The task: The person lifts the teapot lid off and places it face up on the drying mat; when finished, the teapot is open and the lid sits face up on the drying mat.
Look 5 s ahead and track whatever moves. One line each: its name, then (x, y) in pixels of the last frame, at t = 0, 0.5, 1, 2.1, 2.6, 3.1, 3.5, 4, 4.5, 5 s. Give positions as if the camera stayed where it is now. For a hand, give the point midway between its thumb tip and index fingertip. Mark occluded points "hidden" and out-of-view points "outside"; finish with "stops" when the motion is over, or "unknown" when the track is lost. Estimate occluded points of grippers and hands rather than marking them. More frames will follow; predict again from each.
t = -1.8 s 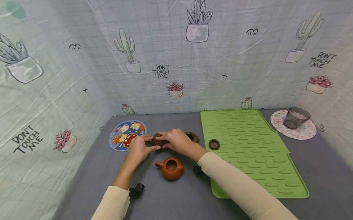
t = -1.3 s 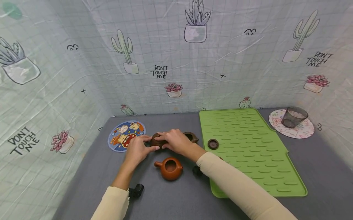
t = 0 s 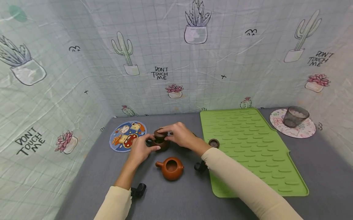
dark brown round teapot lid: (161, 133) (161, 128) (163, 122) (170, 113) (176, 108) (184, 106) (194, 106) (200, 107) (203, 109) (206, 113)
right hand: (160, 136) (159, 130) (162, 120) (171, 115) (177, 112) (185, 111) (195, 110) (201, 110) (204, 112) (207, 116)

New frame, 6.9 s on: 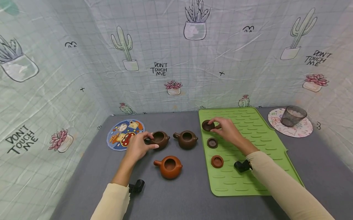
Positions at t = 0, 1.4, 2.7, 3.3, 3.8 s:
right hand: (209, 128) (209, 128) (211, 127) (212, 127) (214, 124)

